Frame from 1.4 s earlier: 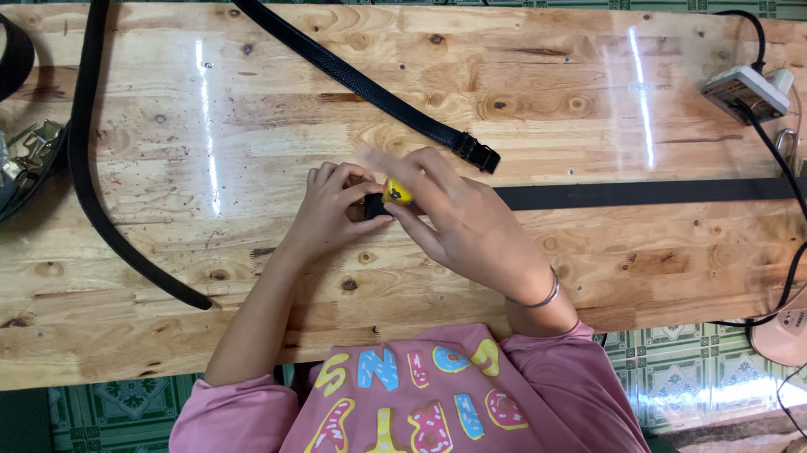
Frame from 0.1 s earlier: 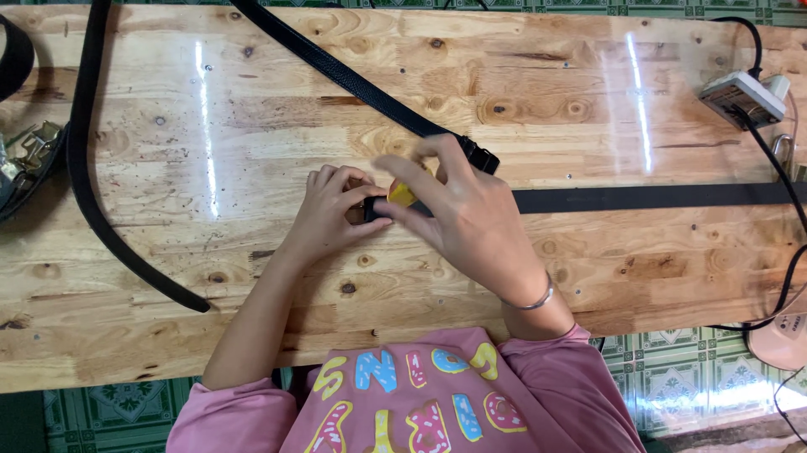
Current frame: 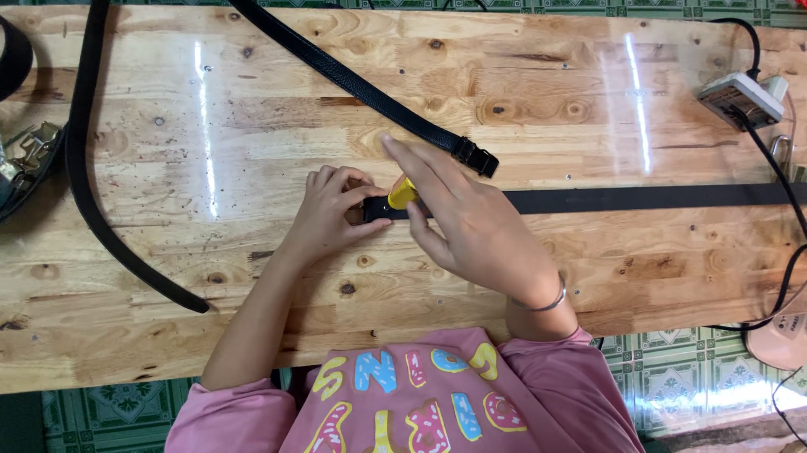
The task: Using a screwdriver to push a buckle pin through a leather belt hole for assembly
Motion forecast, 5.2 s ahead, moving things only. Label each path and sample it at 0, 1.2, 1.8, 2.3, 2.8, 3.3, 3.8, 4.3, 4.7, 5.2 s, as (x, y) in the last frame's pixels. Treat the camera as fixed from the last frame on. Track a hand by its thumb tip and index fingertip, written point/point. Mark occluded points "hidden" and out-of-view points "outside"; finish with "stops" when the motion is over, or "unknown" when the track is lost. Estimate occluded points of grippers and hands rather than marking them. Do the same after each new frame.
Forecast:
yellow and red screwdriver: (402, 193) (404, 194) (407, 188) (402, 190) (396, 207) (403, 199) (403, 209) (406, 204) (412, 193) (415, 193)
right hand: (413, 204)/(388, 141) (404, 210)/(383, 155) (393, 203)/(381, 174) (399, 207)/(384, 139) (397, 223)/(367, 174) (423, 208)/(385, 162) (410, 223)/(380, 193) (401, 225)/(370, 197) (395, 222)/(369, 194) (404, 211)/(391, 176)

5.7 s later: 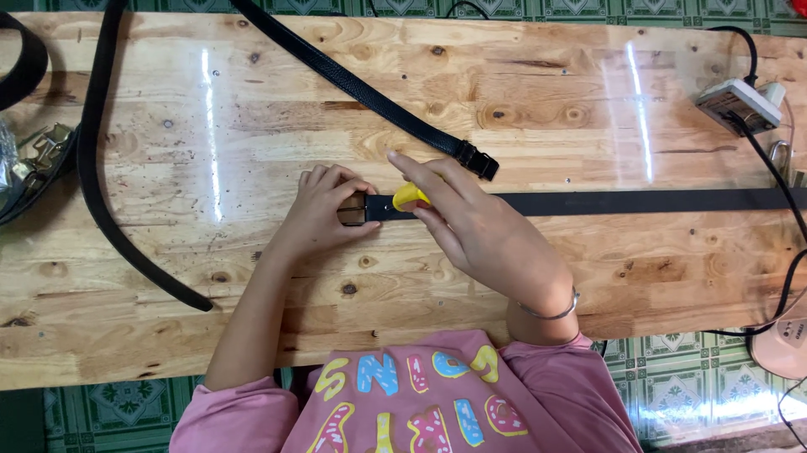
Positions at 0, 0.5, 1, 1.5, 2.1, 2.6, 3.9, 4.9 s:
yellow and red screwdriver: (409, 196) (406, 182) (401, 191) (405, 192) (405, 179) (412, 176) (395, 203) (407, 210)
right hand: (416, 212)/(394, 157) (367, 204)/(357, 177) (391, 205)/(379, 168) (406, 207)/(382, 156) (392, 201)/(378, 167) (390, 199)/(390, 137) (364, 204)/(383, 166) (402, 226)/(379, 185)

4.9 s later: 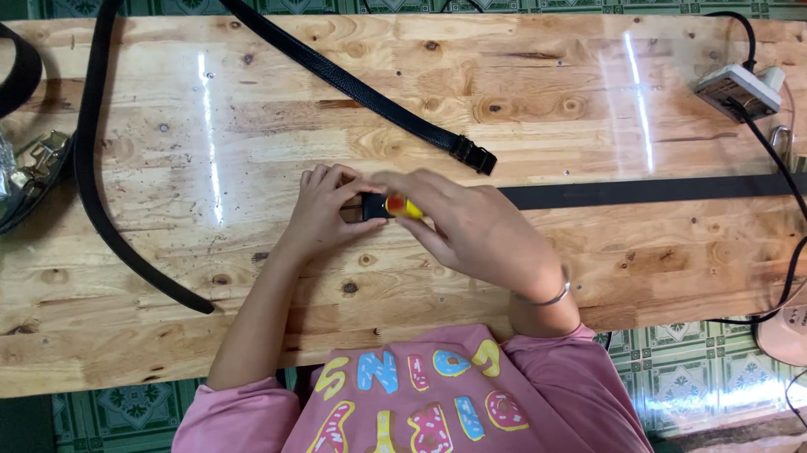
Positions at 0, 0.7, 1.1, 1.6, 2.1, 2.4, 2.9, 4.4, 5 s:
yellow and red screwdriver: (401, 205) (411, 177) (423, 172) (410, 164) (405, 177) (409, 190) (457, 181) (416, 223) (407, 237)
right hand: (397, 221)/(372, 181) (403, 187)/(397, 150) (440, 181)/(413, 144) (404, 180)/(410, 138) (397, 197)/(390, 163) (401, 201)/(385, 171) (474, 199)/(454, 161) (432, 235)/(397, 222) (418, 255)/(389, 240)

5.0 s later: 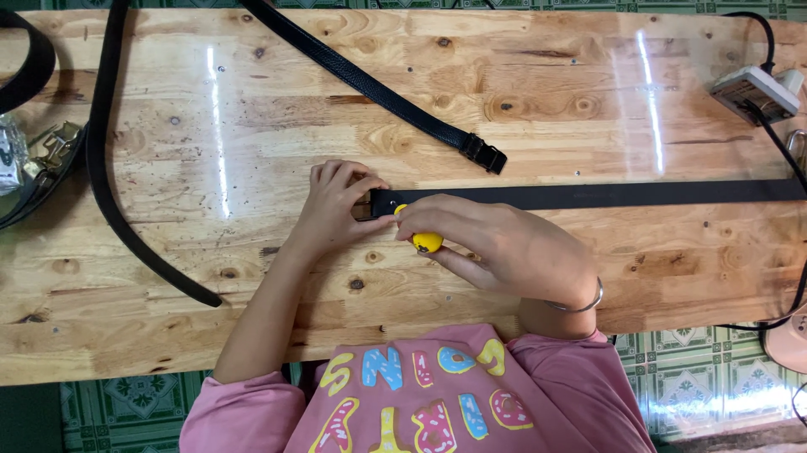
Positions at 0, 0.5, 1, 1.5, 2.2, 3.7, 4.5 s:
yellow and red screwdriver: (420, 233) (418, 168) (422, 177) (416, 174) (437, 160) (421, 176) (420, 192)
left hand: (395, 220)/(386, 186) (395, 218)/(383, 186) (395, 218)/(385, 186) (392, 217)/(382, 188) (394, 217)/(383, 188) (377, 202)/(381, 189) (377, 205)/(385, 181)
right hand: (430, 251)/(401, 235) (404, 187)/(398, 142) (429, 190)/(406, 137) (402, 197)/(390, 173) (426, 163)/(426, 115) (442, 188)/(408, 149) (437, 206)/(405, 177)

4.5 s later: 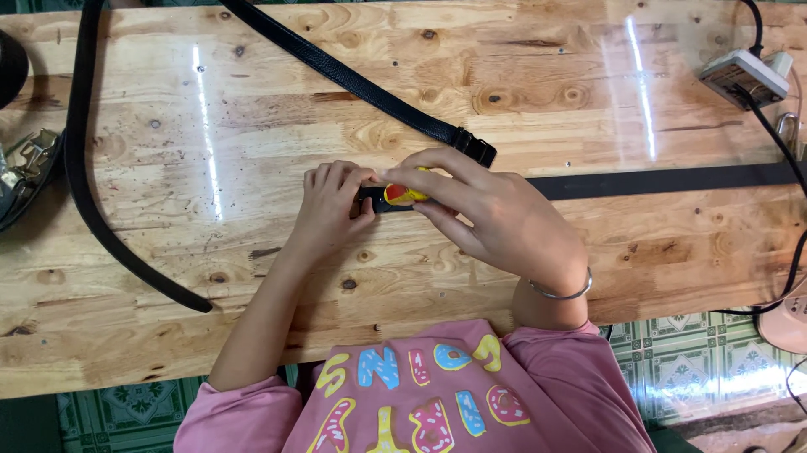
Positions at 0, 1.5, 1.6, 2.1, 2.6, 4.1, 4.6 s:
left hand: (366, 204)/(373, 179) (366, 205)/(361, 203) (367, 203)/(361, 203) (367, 204)/(359, 202) (365, 204)/(360, 203) (364, 205)/(355, 202) (380, 228)/(375, 183)
right hand: (422, 206)/(388, 177) (390, 194)/(379, 156) (384, 198)/(369, 150) (403, 197)/(367, 145) (394, 192)/(367, 140) (397, 207)/(376, 159) (402, 209)/(375, 157)

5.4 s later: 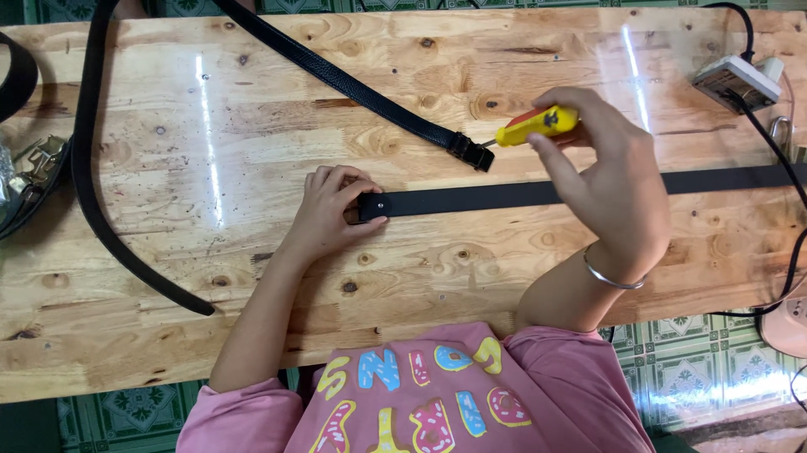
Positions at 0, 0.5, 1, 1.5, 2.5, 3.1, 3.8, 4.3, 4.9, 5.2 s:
yellow and red screwdriver: (532, 126) (531, 126) (541, 123) (556, 157) (531, 170) (532, 169) (532, 166) (532, 165) (532, 163) (542, 165)
textured black belt with black buckle: (325, 72) (325, 72) (325, 72) (325, 62) (325, 32) (321, 38) stops
left hand: (384, 218)/(377, 192) (385, 219)/(379, 193) (386, 217)/(382, 188) (446, 157)/(448, 126) (443, 154)/(440, 127) (443, 153)/(438, 128) (444, 153)/(441, 127) (445, 153)/(444, 128) (444, 156)/(443, 134) (448, 159)/(443, 126)
right hand: (534, 134)/(542, 103) (537, 134)/(538, 107) (546, 131)/(557, 103) (589, 158)/(592, 130) (530, 157)/(509, 158) (531, 153)/(511, 157) (530, 149)/(511, 152) (532, 149)/(509, 151) (543, 147)/(519, 147) (551, 149)/(526, 149)

